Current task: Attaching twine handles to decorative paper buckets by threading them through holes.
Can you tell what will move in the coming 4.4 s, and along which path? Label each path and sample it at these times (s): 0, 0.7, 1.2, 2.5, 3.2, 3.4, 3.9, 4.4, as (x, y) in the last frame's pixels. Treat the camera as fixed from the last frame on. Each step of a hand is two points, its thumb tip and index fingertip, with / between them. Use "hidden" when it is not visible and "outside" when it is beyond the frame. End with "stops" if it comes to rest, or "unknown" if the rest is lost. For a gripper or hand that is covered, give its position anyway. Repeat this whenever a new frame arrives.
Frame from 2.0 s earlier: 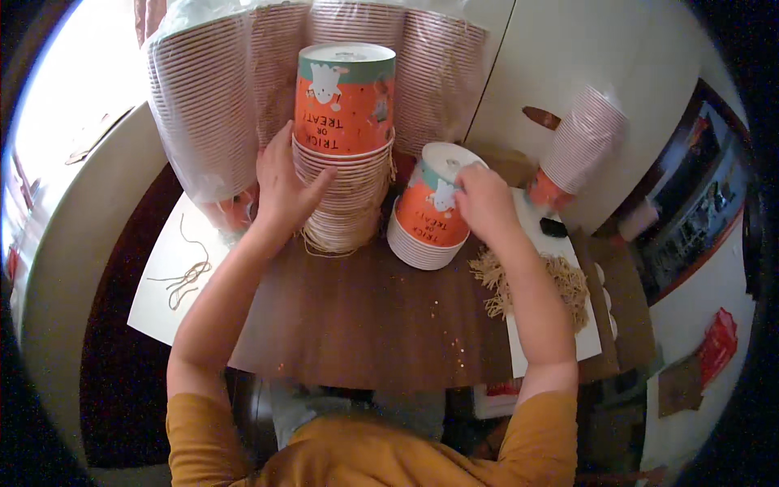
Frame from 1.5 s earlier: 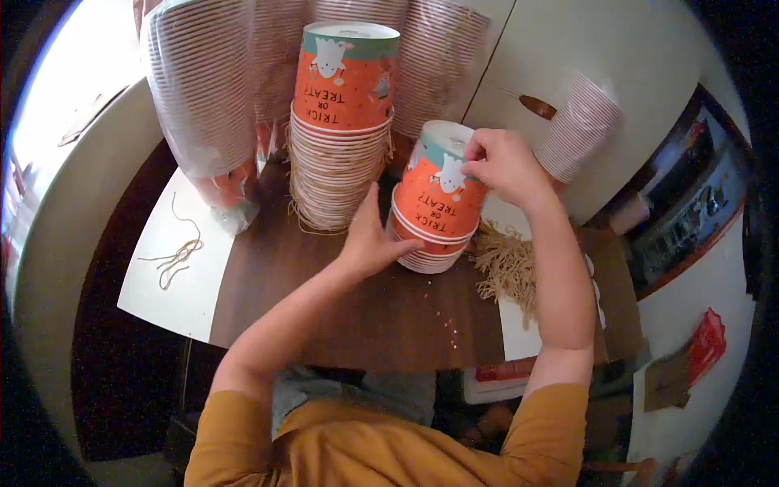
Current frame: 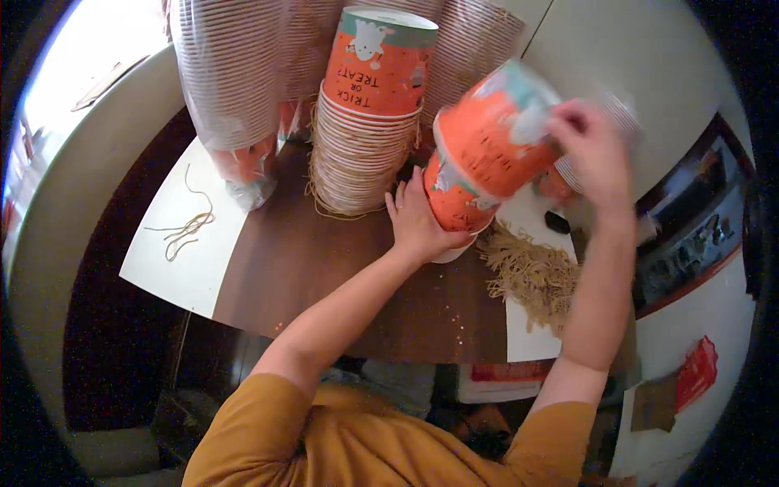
orange trick-or-treat paper bucket: (497, 131) (393, 262) (371, 267) (379, 270) stops
strand of jute twine: hidden hidden hidden (616, 217) (653, 150) (545, 160) (506, 275) (467, 285)
left hand: (463, 234)/(411, 168) (357, 333)/(374, 314) (325, 313)/(347, 302) (330, 319)/(333, 278) (480, 247)/(485, 236) (483, 234)/(485, 221) (483, 284)/(490, 225) (456, 299)/(454, 304)
right hand: (549, 125)/(555, 117) (455, 315)/(443, 307) (524, 296)/(524, 292) (655, 184)/(642, 181) (670, 92)/(659, 89) (654, 103)/(643, 104) (520, 262)/(515, 265) (484, 278)/(482, 277)

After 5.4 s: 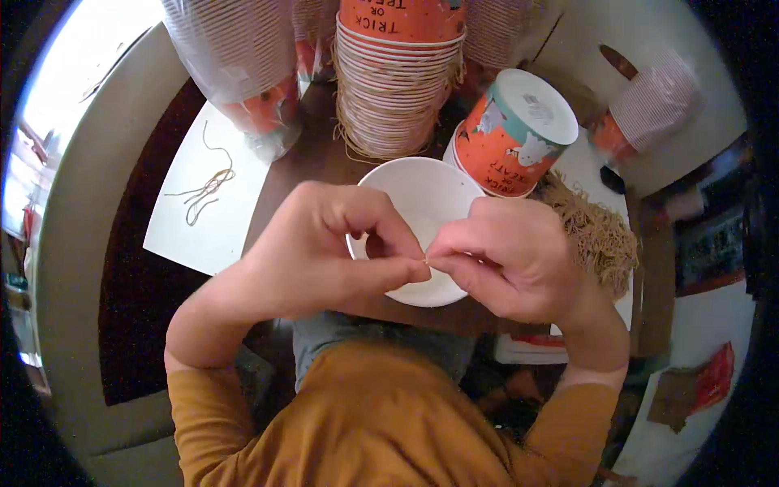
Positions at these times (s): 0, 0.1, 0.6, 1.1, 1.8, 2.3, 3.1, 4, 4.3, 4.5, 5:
orange trick-or-treat paper bucket: (420, 222) (420, 222) (423, 232) (427, 241) (448, 245) (448, 246) (453, 235) (454, 210) (450, 209) (456, 212) (489, 258)
strand of jute twine: (426, 261) (429, 278) (522, 247) (458, 312) (435, 298) (433, 305) hidden (427, 273) (432, 254) (430, 260) (448, 331)
left hand: (415, 275)/(404, 264) (408, 290)/(408, 278) (418, 322)/(434, 292) (333, 254)/(360, 233) (363, 305)/(375, 288) (366, 311)/(376, 292) (373, 297)/(376, 282) (407, 284)/(412, 274) (418, 267)/(428, 256) (424, 274)/(425, 234) (432, 331)/(451, 307)
right hand: (448, 265)/(447, 249) (444, 269)/(444, 263) (539, 247)/(543, 242) (470, 317)/(473, 302) (438, 302)/(435, 298) (435, 307)/(435, 303) (438, 323)/(434, 314) (452, 279)/(452, 242) (431, 271)/(434, 254) (434, 261)/(430, 256) (451, 340)/(456, 329)

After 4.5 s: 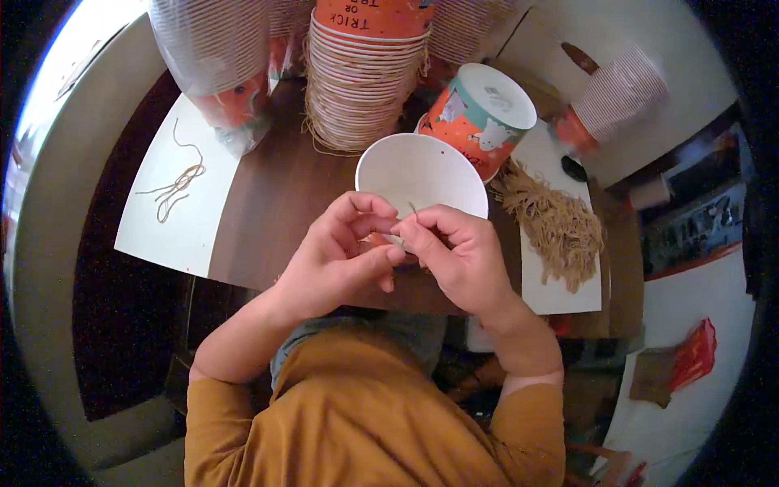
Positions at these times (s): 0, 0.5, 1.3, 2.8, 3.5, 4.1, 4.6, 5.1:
orange trick-or-treat paper bucket: (421, 186) (455, 229) (463, 223) (365, 171) (362, 165) stops
strand of jute twine: (399, 234) (421, 303) (435, 293) (353, 252) (342, 248) (350, 244) (348, 245) (338, 248)
left hand: (395, 246)/(393, 209) (405, 307)/(422, 280) (420, 295)/(434, 285) (350, 250)/(343, 244) (340, 250)/(328, 242) (337, 252)/(340, 237) (342, 256)/(344, 248) (323, 257)/(321, 255)
right hand: (403, 234)/(399, 231) (425, 311)/(429, 298) (466, 300)/(446, 294) (365, 245)/(354, 245) (359, 244)/(347, 242) (358, 248)/(353, 245) (358, 247)/(347, 247) (370, 232)/(362, 239)

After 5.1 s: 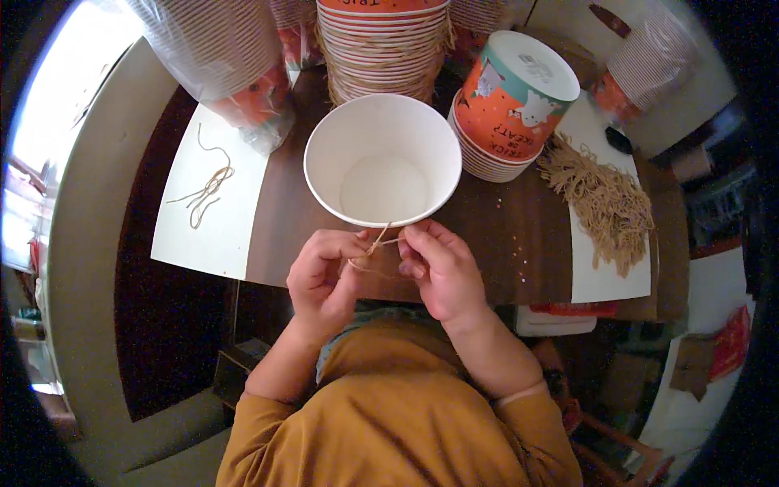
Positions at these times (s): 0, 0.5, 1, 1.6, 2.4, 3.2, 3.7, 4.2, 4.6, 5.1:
orange trick-or-treat paper bucket: (382, 162) (382, 162) (382, 162) (366, 158) (370, 155) (370, 155) (370, 155) (370, 155) (411, 189) (437, 212)
strand of jute twine: (376, 246) (376, 244) (377, 261) (381, 257) (446, 274) (442, 271) (394, 230) (420, 248) (466, 250) (489, 166)
left hand: (361, 257)/(359, 255) (356, 253)/(355, 250) (362, 279)/(362, 273) (358, 291)/(358, 282) (372, 263)/(379, 248) (434, 293)/(428, 278) (411, 309)/(411, 299) (383, 220)/(382, 190) (349, 150)/(348, 114) (370, 210)/(367, 175)
right hand: (409, 225)/(401, 233) (408, 228)/(405, 227) (380, 272)/(374, 253) (420, 224)/(412, 210) (539, 317)/(511, 316) (504, 226)/(445, 226) (443, 322)/(453, 237) (426, 207)/(428, 199) (399, 115)/(406, 122) (397, 181)/(406, 189)

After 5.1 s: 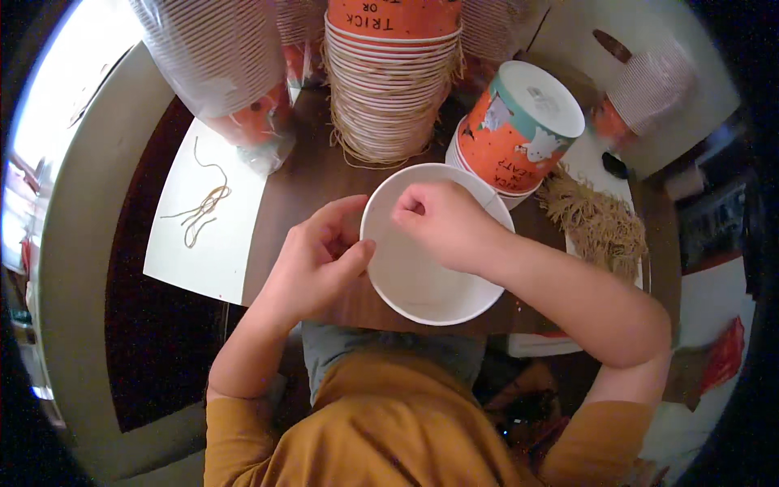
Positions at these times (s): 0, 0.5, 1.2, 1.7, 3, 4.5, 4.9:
orange trick-or-treat paper bucket: (436, 247) (443, 245) (446, 244) (450, 247) (457, 233) (462, 272) (462, 272)
strand of jute twine: (489, 201) (491, 202) (494, 206) (493, 208) (383, 213) (366, 237) (383, 246)
left hand: (369, 245)/(366, 207) (378, 248)/(375, 210) (366, 221)/(374, 213) (373, 223)/(377, 218) (347, 205)/(357, 206) (375, 228)/(381, 230) (388, 261)/(399, 265)
right hand: (396, 215)/(405, 222) (394, 202)/(400, 217) (391, 205)/(398, 216) (396, 204)/(401, 217) (422, 211)/(414, 200) (412, 254)/(379, 234) (375, 234)/(368, 216)

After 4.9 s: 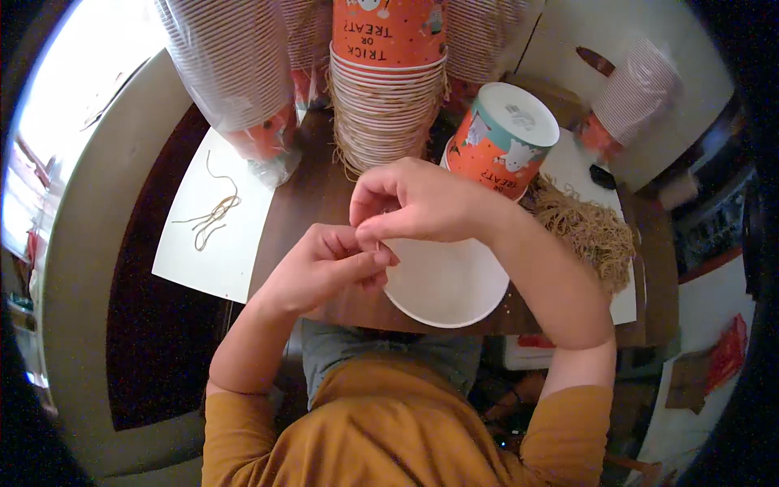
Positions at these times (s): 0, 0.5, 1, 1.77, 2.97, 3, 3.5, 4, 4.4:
orange trick-or-treat paper bucket: (442, 258) (442, 258) (472, 264) (383, 225) (362, 209) stops
strand of jute twine: (377, 243) (387, 248) (429, 321) (375, 293) (372, 277) (373, 278) (362, 283) (364, 286) (339, 262)
left hand: (381, 255)/(391, 262) (382, 260)/(389, 261) (417, 321)/(423, 313) (378, 298)/(371, 292) (374, 291)/(372, 288) (374, 291)/(372, 288) (363, 293)/(361, 292) (371, 300)/(369, 302) (353, 288)/(353, 294)
right hand: (371, 232)/(364, 218) (401, 280)/(407, 274) (437, 349)/(443, 337) (395, 297)/(384, 289) (398, 274)/(390, 275) (396, 273)/(386, 275) (393, 267)/(381, 269) (400, 258)/(387, 266) (378, 294)/(372, 274)

